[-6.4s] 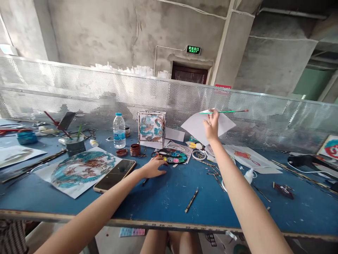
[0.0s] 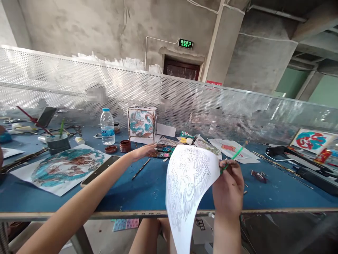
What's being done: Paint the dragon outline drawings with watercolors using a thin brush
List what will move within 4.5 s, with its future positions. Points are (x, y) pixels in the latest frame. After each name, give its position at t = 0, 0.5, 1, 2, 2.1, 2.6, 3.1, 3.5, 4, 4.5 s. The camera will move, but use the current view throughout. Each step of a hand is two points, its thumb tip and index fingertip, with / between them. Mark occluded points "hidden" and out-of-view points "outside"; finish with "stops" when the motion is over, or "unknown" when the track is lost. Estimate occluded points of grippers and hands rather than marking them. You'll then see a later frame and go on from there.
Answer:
dragon outline drawing sheet: (187, 185) (166, 194) (163, 184) (171, 182) (170, 183) stops
thin green paintbrush: (233, 157) (207, 206) (194, 147) (188, 144) (188, 145) (189, 144) (179, 148) (177, 157) (169, 161) (169, 161)
thin dark paintbrush: (141, 169) (141, 169) (141, 169) (141, 169) (141, 169) (141, 169) (141, 169) (141, 169) (141, 169) (137, 162)
left hand: (158, 143)/(161, 147) (155, 168)/(162, 158) (151, 160)/(159, 154) (155, 159)/(161, 154) (155, 159)/(161, 154) (157, 162)/(162, 158) (148, 159)/(149, 155) (147, 160)/(151, 156) (148, 160)/(150, 155) (148, 149)/(147, 147)
right hand: (223, 170)/(226, 163) (201, 215)/(200, 206) (191, 148)/(191, 145) (185, 145)/(181, 145) (185, 145)/(181, 145) (190, 142)/(186, 145) (180, 149)/(179, 151) (176, 160)/(175, 158) (170, 163)/(167, 160) (170, 162)/(166, 160)

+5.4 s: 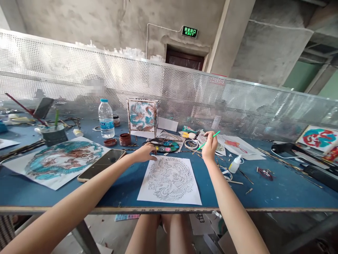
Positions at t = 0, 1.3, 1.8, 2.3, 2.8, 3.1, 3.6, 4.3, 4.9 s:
dragon outline drawing sheet: (170, 180) (170, 181) (166, 190) (167, 190) (167, 190) (168, 188) (165, 188) stops
thin green paintbrush: (206, 143) (192, 140) (179, 151) (180, 157) stops
left hand: (158, 160)/(156, 156) (159, 165)/(158, 156) (158, 168)/(158, 160) (159, 169)/(158, 161) (159, 169)/(158, 161) (159, 166)/(159, 158) (157, 162)/(155, 159) (152, 150)/(152, 152) (152, 154)/(152, 155)
right hand: (213, 133)/(206, 137) (190, 139)/(187, 139) (177, 152)/(181, 154) (178, 166)/(182, 162) (178, 170)/(181, 167) (177, 165)/(179, 164) (181, 160)/(183, 156) (188, 151)/(185, 149) (186, 153)/(183, 152)

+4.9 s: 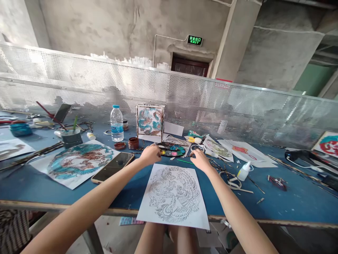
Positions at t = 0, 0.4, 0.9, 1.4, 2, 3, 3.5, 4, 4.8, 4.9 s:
thin green paintbrush: (185, 162) (185, 162) (185, 162) (190, 162) (195, 154) (196, 158) (203, 159) (197, 161) stops
right hand: (192, 158)/(190, 156) (192, 158)/(190, 157) (209, 150)/(208, 149) (190, 160)/(191, 159) (197, 155)/(196, 155) (200, 161)/(200, 160) (203, 157)/(202, 157) (210, 162)/(209, 160) (211, 156)/(208, 155) (210, 158)/(208, 158)

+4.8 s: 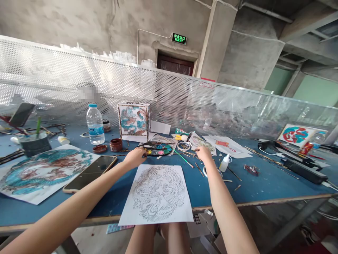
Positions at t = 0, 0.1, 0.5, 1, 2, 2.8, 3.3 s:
thin green paintbrush: (183, 159) (183, 159) (183, 159) (183, 159) (178, 153) (170, 152) (128, 126)
left hand: (145, 157)/(146, 158) (146, 157)/(146, 158) (145, 156)/(146, 156) (144, 154)/(145, 153) (141, 156)/(143, 155) (163, 160)/(164, 158) (141, 131)/(139, 134)
right hand: (197, 152)/(194, 152) (196, 154)/(195, 154) (196, 147)/(196, 146) (204, 135)/(204, 133) (184, 157)/(185, 158) (165, 157)/(167, 155) (171, 147)/(170, 148)

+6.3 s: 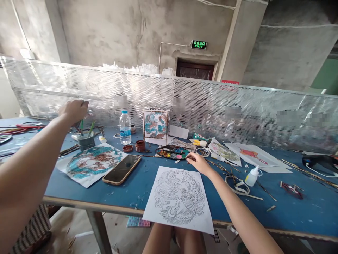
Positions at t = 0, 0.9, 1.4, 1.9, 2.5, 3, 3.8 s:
thin green paintbrush: (82, 123) hidden hidden hidden (177, 148) (181, 149) (181, 149)
right hand: (187, 159)/(186, 159) (187, 159)/(186, 160) (189, 155)/(187, 154) (190, 152)/(186, 152) (180, 144)/(179, 148) (178, 147)/(178, 151) (178, 148)/(177, 151)

